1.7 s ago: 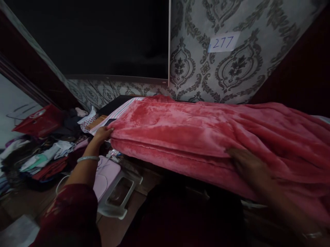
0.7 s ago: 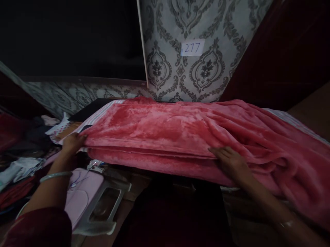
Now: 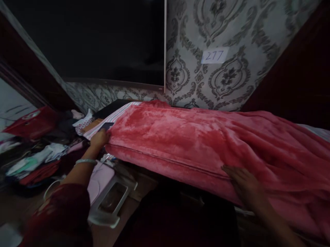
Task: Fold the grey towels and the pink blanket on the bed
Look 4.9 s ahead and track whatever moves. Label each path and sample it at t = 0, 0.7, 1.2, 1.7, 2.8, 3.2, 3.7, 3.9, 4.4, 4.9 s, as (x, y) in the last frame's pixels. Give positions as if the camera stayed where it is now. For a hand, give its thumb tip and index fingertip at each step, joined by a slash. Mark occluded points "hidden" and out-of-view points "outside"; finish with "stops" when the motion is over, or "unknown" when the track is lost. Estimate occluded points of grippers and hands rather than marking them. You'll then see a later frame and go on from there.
pink fleece blanket: (211, 145) (209, 147) (203, 143) (196, 142) (204, 132) (209, 129) (205, 132) (207, 133) (214, 134) (229, 135)

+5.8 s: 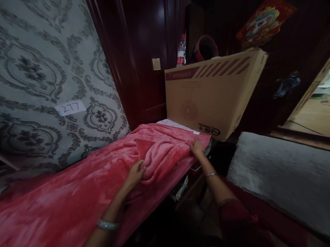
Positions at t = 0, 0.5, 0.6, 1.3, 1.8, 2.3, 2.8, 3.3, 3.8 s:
pink fleece blanket: (106, 182) (108, 180) (109, 179) (112, 181) (113, 183) (105, 198) (107, 192) (122, 177) (126, 176)
left hand: (146, 166)/(145, 166) (137, 174)/(139, 174) (139, 177)/(141, 178) (121, 171)/(119, 169) (95, 126)/(97, 123) (124, 155)/(124, 151) (111, 135)/(110, 133) (129, 96)/(125, 86) (133, 140)/(131, 140)
right hand: (188, 141)/(190, 139) (174, 129)/(174, 132) (166, 132)/(168, 136) (170, 124)/(170, 121) (186, 120)/(188, 115) (189, 139)/(188, 135) (192, 134)/(193, 131) (199, 123)/(199, 123) (203, 138)/(207, 138)

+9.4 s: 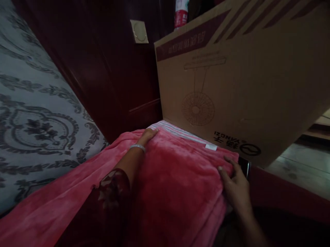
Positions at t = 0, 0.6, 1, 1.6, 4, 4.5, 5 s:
pink fleece blanket: (147, 199) (156, 190) (137, 207) (136, 206) (147, 191) (151, 194) (102, 216)
left hand: (158, 130)/(154, 134) (159, 126)/(158, 128) (149, 130)/(148, 129) (148, 139)/(145, 138) (158, 127)/(154, 129) (158, 126)/(155, 126) (152, 207)/(161, 188)
right hand: (219, 165)/(223, 158) (222, 157)/(221, 152) (224, 156)/(222, 150) (224, 156)/(225, 151) (202, 160)/(204, 151) (202, 160)/(205, 150) (204, 160)/(208, 151)

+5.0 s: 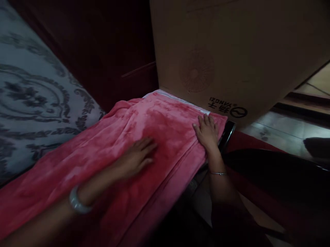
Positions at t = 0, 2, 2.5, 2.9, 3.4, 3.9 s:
pink fleece blanket: (111, 165) (79, 237) (73, 245) outside outside outside
left hand: (150, 157)/(157, 144) outside outside outside outside outside

